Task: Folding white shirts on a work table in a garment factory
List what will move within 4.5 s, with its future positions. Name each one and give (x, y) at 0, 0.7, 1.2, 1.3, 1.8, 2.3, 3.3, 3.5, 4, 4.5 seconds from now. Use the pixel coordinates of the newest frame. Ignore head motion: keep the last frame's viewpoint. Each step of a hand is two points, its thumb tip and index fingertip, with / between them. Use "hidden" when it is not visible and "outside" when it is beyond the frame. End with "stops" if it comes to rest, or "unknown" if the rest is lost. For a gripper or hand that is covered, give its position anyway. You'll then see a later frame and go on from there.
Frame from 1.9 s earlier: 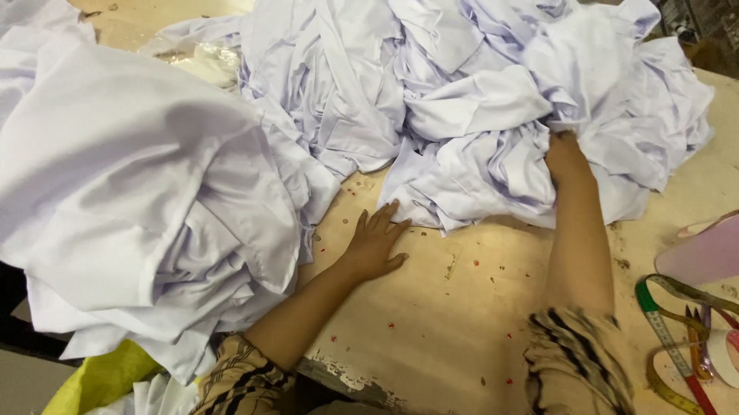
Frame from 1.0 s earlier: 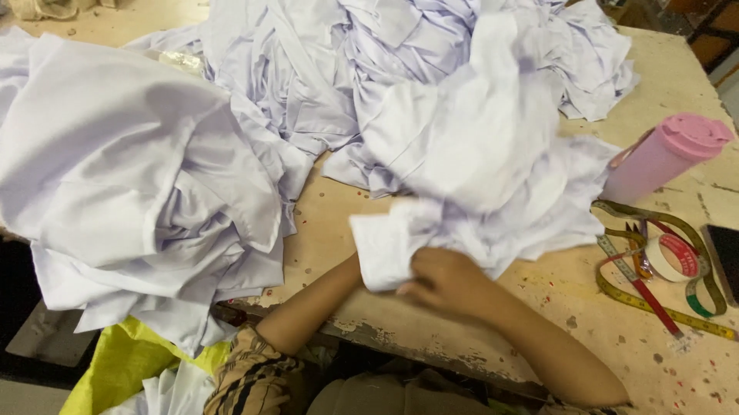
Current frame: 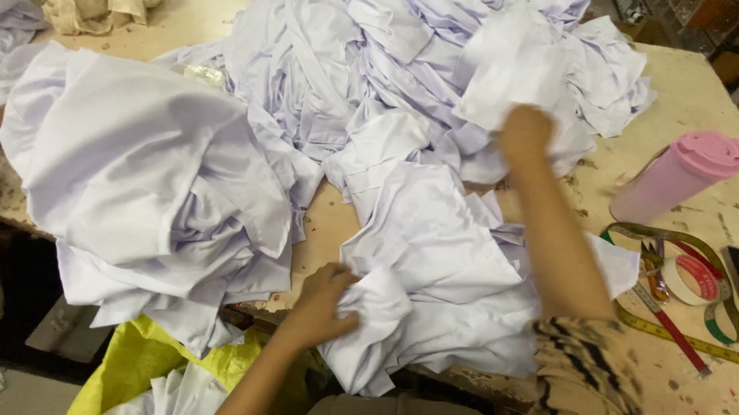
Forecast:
white shirt: (445, 288) (434, 267) (428, 285) (419, 290) (452, 272) (447, 252) (436, 296) (435, 290) (428, 315) (409, 264)
crumpled white shirt: (508, 104) (459, 106) (452, 118) (472, 124) (485, 171) (485, 171) (485, 171) (485, 171) (506, 161) (529, 79)
left hand: (358, 317)/(360, 280) (378, 287)/(373, 280) (366, 291)/(367, 289) (352, 276)/(350, 262) (402, 228)/(382, 180) (342, 188)/(340, 156) (352, 226)/(351, 198) (337, 231)/(343, 217) (425, 327)/(427, 313) (412, 311)/(418, 302)
right hand: (489, 135)/(514, 124) (496, 81)/(483, 71) (433, 174)/(438, 174) (472, 147)/(474, 148) (466, 198)/(479, 159) (540, 248)/(583, 189) (537, 265)/(532, 249) (608, 275)/(612, 248) (444, 239)/(478, 184) (579, 51)/(581, 57)

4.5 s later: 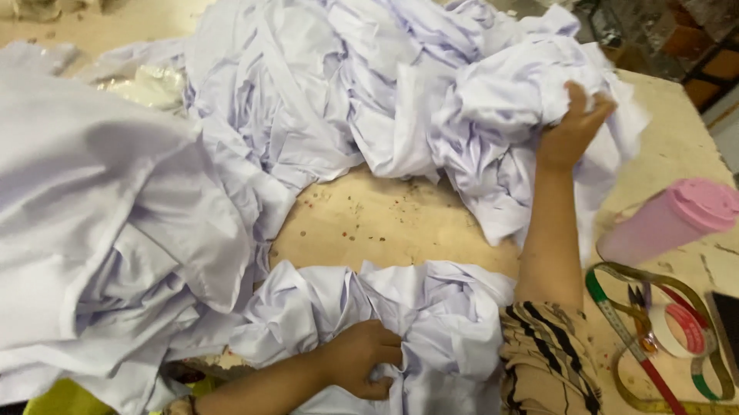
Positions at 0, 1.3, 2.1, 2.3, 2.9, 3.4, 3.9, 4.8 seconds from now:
white shirt: (387, 323) (390, 335) (461, 359) (478, 386) (405, 363) outside (453, 402) (411, 379)
crumpled white shirt: (525, 121) (504, 187) stops
left hand: (388, 383)/(396, 371) (403, 321)/(411, 253) (314, 258)/(304, 263) (345, 380)/(303, 353) (338, 368)/(345, 316) (339, 414)/(332, 372) (277, 311)/(252, 291) (355, 190)/(335, 154)
right hand: (577, 90)/(579, 96) (491, 285)/(449, 263) (651, 284)/(617, 248) outside (500, 408)/(483, 362) (569, 403)/(579, 376) (714, 400)/outside (505, 346)/(499, 307)

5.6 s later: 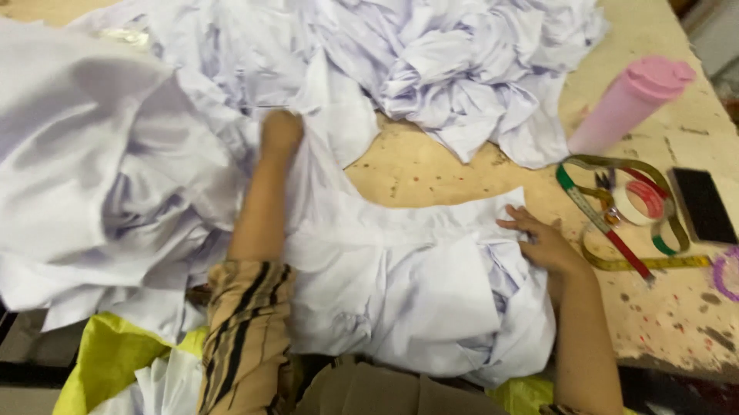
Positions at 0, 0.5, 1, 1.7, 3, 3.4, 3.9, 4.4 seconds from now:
white shirt: (410, 282) (414, 286) (408, 284) (413, 269) (400, 268) (401, 274) (403, 269) (405, 267)
left hand: (299, 113)/(292, 121) (355, 168)/(326, 146) (305, 200)/(299, 189) (333, 207)/(319, 187) (392, 217)/(394, 213) (391, 219)/(392, 213) (305, 202)/(290, 185) (287, 182)/(285, 189)
right hand: (513, 244)/(498, 224) (516, 246)/(498, 225) (515, 249)/(496, 227) (536, 201)/(549, 199) (413, 211)/(410, 213) (427, 233)/(414, 226) (500, 247)/(521, 237) (555, 227)/(557, 218)

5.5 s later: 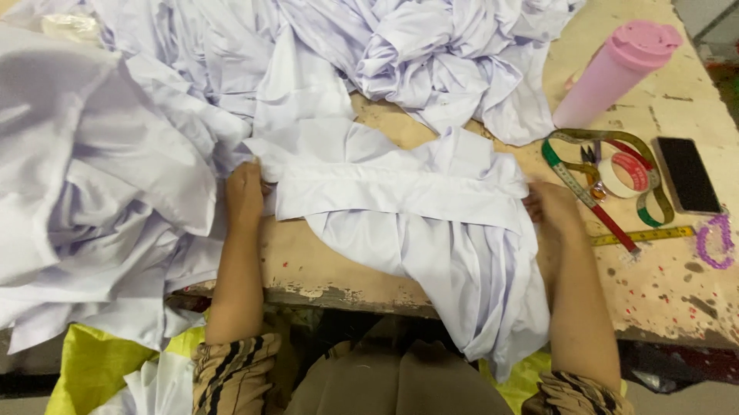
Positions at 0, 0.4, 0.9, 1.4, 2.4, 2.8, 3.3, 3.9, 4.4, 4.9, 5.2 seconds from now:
white shirt: (416, 213) (415, 212) (420, 215) (418, 216) (446, 225) (287, 175) (378, 234) (381, 267) (439, 228) (432, 237) (415, 225)
left hand: (253, 161)/(261, 180) (258, 162)/(262, 166) (261, 170)/(259, 168) (259, 179)/(245, 153) (362, 162)/(366, 159) (281, 24)/(275, 17) (354, 179)/(358, 175) (392, 219)/(390, 201) (281, 217)/(283, 208) (359, 311)/(347, 294) (307, 186)/(304, 184)
right hand: (529, 181)/(526, 188) (542, 179)/(544, 175) (541, 187)/(551, 174) (535, 191)/(543, 169) (369, 215)/(365, 190) (393, 204)/(377, 205) (473, 194)/(495, 150) (437, 199)/(436, 184) (601, 134)/(604, 129) (552, 164)/(555, 163) (552, 165)/(556, 163)

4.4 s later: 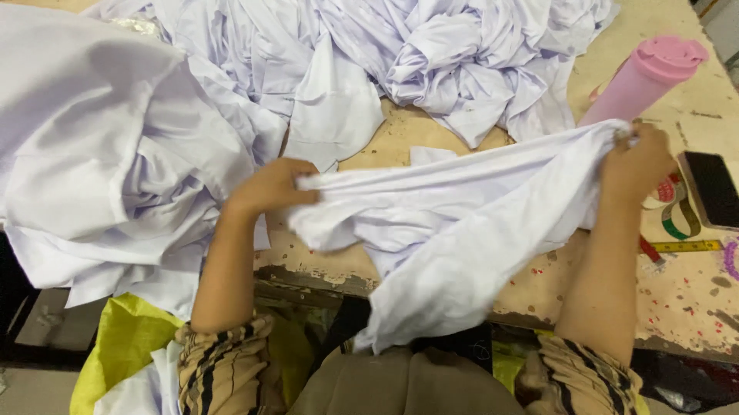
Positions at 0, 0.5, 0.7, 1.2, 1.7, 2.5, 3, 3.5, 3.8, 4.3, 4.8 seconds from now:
white shirt: (462, 219) (454, 231) (437, 218) (434, 195) (467, 138) (450, 185) (459, 192) (435, 223) (432, 222) (403, 215) (430, 210)
left hand: (316, 197)/(318, 190) (382, 289)/(372, 273) (340, 171)/(338, 170) (304, 118)/(305, 121) (271, 111)/(270, 102) (297, 212)/(306, 217) (314, 249)/(313, 242) (358, 225)/(353, 208) (367, 196)/(383, 170) (344, 161)/(347, 150) (359, 177)/(356, 150)
right hand: (627, 139)/(630, 134) (576, 169)/(579, 169) (576, 170)/(580, 168) (591, 139)/(596, 145) (673, 102)/(678, 99) (623, 216)/(597, 205) outside (566, 168)/(573, 152) (536, 207)/(553, 181) (495, 216)/(476, 195) (556, 165)/(553, 151)

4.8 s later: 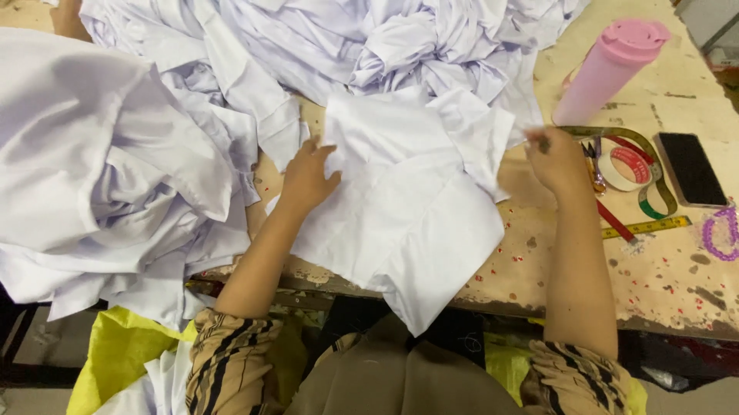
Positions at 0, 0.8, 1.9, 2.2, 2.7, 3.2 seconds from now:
white shirt: (410, 202) (385, 210) (408, 169) (398, 188) (388, 215) (378, 218)
left hand: (337, 174)/(333, 147) (346, 167)/(337, 153) (306, 181)/(301, 162) (283, 230)/(286, 218) (336, 207)/(336, 192) (345, 207)/(350, 191)
right hand: (529, 149)/(526, 136) (457, 196)/(470, 159) (507, 180)/(506, 163) (491, 255)/(481, 246) (478, 158)/(471, 145) (445, 203)/(453, 171)

